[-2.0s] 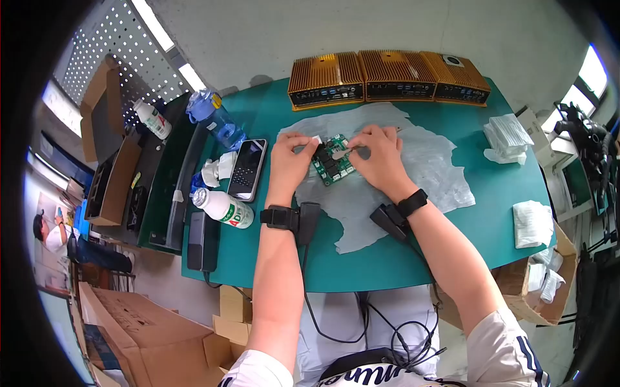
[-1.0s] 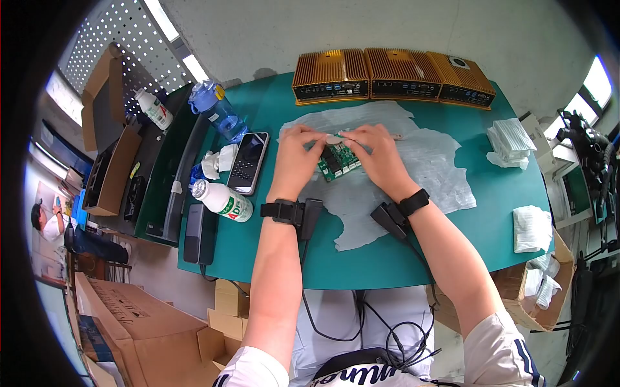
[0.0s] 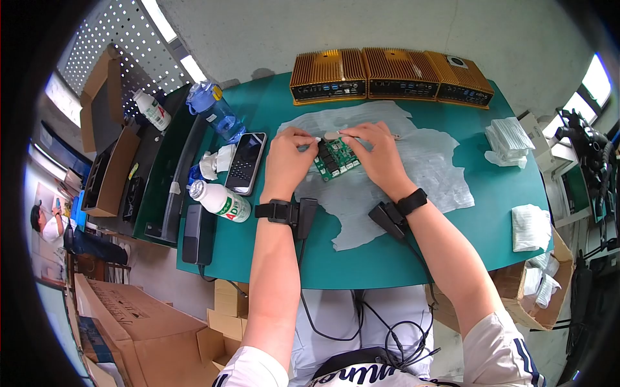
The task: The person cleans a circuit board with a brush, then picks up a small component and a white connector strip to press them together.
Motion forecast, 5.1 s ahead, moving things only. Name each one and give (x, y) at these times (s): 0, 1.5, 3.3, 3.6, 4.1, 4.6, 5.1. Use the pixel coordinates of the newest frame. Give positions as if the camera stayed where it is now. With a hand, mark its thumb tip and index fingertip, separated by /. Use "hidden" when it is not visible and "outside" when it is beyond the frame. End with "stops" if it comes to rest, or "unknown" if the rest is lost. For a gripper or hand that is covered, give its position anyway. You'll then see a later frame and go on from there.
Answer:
beige toothbrush: (360, 136) (360, 137) hidden (362, 135) (372, 141) stops

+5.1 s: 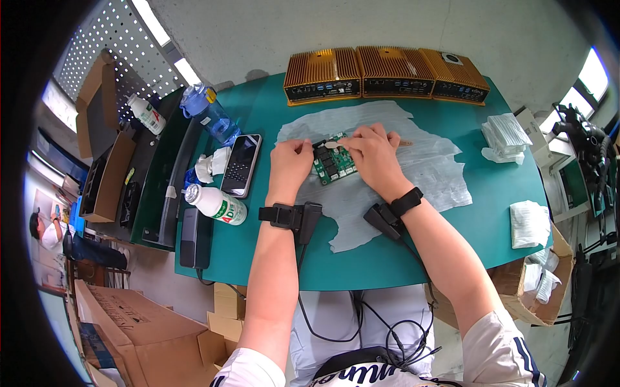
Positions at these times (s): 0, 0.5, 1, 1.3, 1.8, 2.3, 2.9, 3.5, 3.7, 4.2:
beige toothbrush: (366, 144) (366, 137) (372, 120) (362, 122) (358, 126) (353, 127) (347, 129) (350, 129) (352, 128) (363, 123)
left hand: (309, 142)/(307, 148) (313, 139)/(310, 144) (318, 144)/(317, 139) stops
right hand: (353, 147)/(343, 145) (356, 133)/(350, 130) (368, 124)/(367, 117) (369, 122)/(369, 117) (371, 118)/(372, 117) (361, 124)/(365, 124) (353, 128)/(356, 128) (357, 127)/(358, 127) (359, 126)/(359, 126) (374, 118)/(373, 120)

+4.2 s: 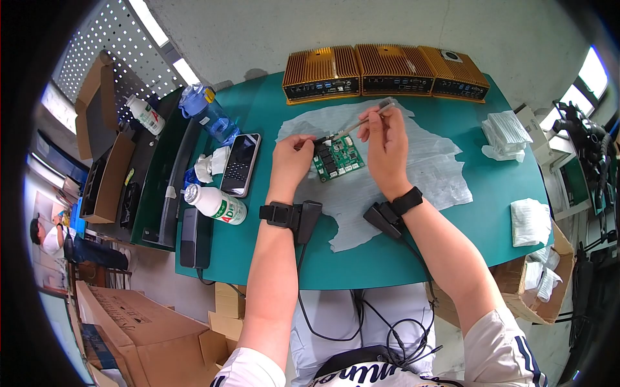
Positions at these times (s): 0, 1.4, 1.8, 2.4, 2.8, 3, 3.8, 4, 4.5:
right hand: (373, 116)/(372, 118) (366, 118)/(370, 120) (367, 117)/(372, 121) (362, 120)/(365, 121) (364, 120)/(367, 122) (359, 122)/(361, 124) (361, 121)/(361, 123) (360, 121)/(361, 123) (368, 118)/(368, 122)

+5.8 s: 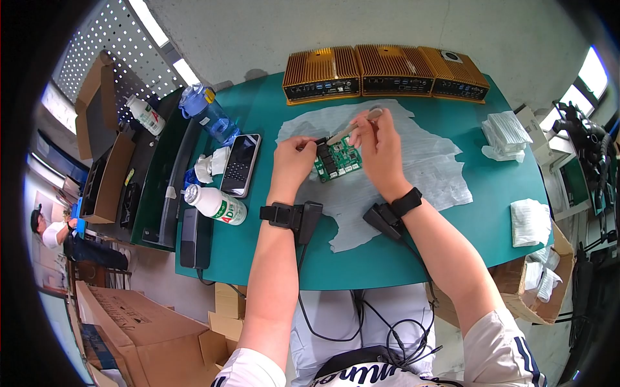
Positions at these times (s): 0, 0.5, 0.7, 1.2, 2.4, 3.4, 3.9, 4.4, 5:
green circuit board: (337, 158) (337, 158) (337, 158) (338, 158) (330, 133) (316, 117) (322, 122) stops
beige toothbrush: (354, 127) (361, 126) (354, 128) (359, 124) (370, 144) (376, 128) (354, 124) (353, 131) (358, 125)
left hand: (311, 142)/(314, 142) (310, 142)/(314, 141) (308, 142)/(313, 141) (315, 148)/(313, 141) (310, 126)/(313, 115) (311, 120)/(315, 113) (314, 122)/(318, 114) (318, 123)/(321, 117) (319, 124)/(323, 115)
right hand: (361, 121)/(363, 123) (366, 120)/(368, 124) (360, 123)/(362, 127) (367, 119)/(368, 123) (356, 122)/(350, 128) (377, 113)/(362, 106) (351, 128)/(349, 115) (352, 131)/(348, 124) (362, 128)/(356, 123)

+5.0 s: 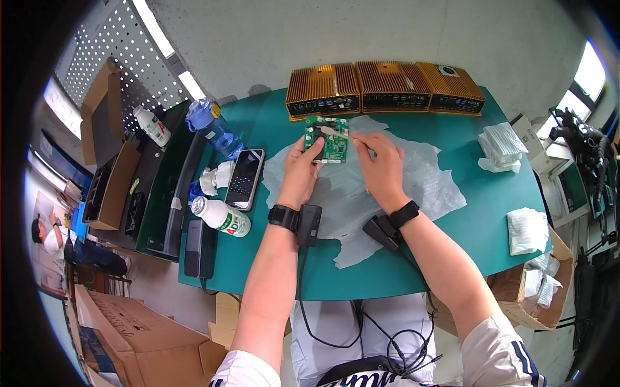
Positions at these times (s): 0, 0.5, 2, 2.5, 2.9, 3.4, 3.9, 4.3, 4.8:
green circuit board: (326, 140) (325, 140) (338, 154) (336, 155) stops
left hand: (320, 140)/(324, 132) (317, 139)/(321, 132) (321, 141)/(331, 141) (317, 141)/(322, 148) (314, 143)/(316, 145) (314, 146)/(314, 142) (317, 147)/(314, 143) (332, 145)/(334, 150) (337, 146)/(340, 145)
right hand: (361, 144)/(355, 139) (357, 146)/(352, 141) (359, 149)/(362, 143) (358, 150)/(360, 147) (357, 148)/(360, 147) (358, 146)/(362, 146) (353, 145)/(358, 145) (347, 149)/(349, 145) (345, 151)/(348, 146)

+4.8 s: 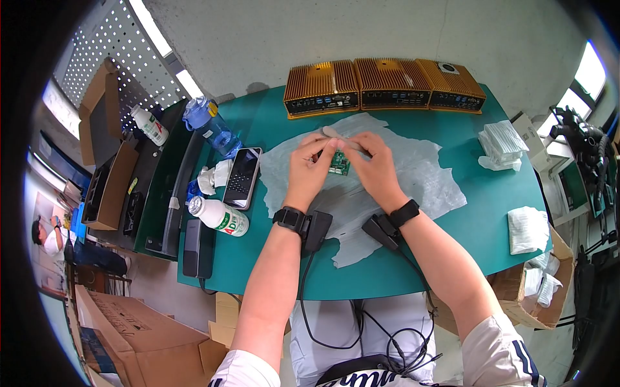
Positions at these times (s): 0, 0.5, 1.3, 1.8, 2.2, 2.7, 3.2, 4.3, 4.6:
small white scrap: (338, 141) (340, 136) (336, 144) (333, 145) (337, 155) stops
left hand: (335, 144)/(338, 143) (329, 140)/(332, 140) (337, 147)/(338, 143) (336, 149)/(337, 148) (325, 142)/(329, 138) (312, 139)/(324, 132) (314, 139)/(324, 132) (317, 137)/(327, 129) (319, 142)/(330, 134)

